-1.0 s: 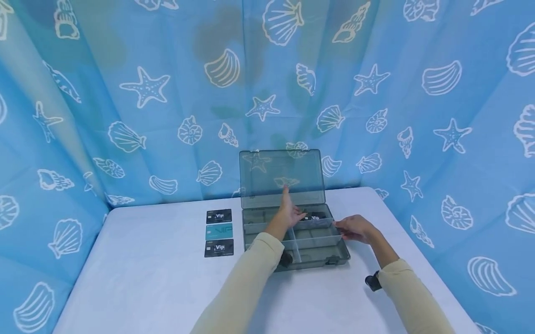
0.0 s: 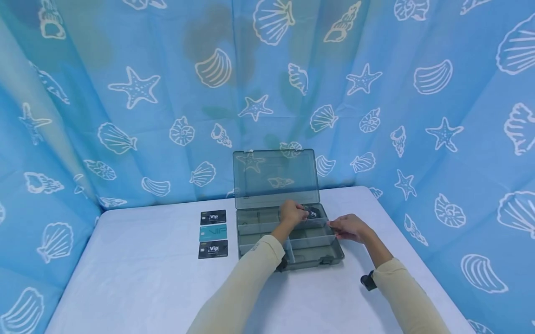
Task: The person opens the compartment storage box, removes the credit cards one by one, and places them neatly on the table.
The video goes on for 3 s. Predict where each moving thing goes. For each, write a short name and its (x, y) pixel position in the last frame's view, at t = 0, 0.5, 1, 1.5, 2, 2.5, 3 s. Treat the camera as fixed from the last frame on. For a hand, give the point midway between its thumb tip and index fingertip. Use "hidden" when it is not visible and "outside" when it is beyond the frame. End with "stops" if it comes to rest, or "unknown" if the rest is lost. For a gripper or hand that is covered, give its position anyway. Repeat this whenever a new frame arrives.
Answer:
black VIP credit card: (311, 212) (289, 204) (243, 219) (217, 250) (212, 268) (213, 267) hidden
left hand: (308, 209) (282, 201) (235, 214) (208, 244) (204, 264) (205, 264) unknown

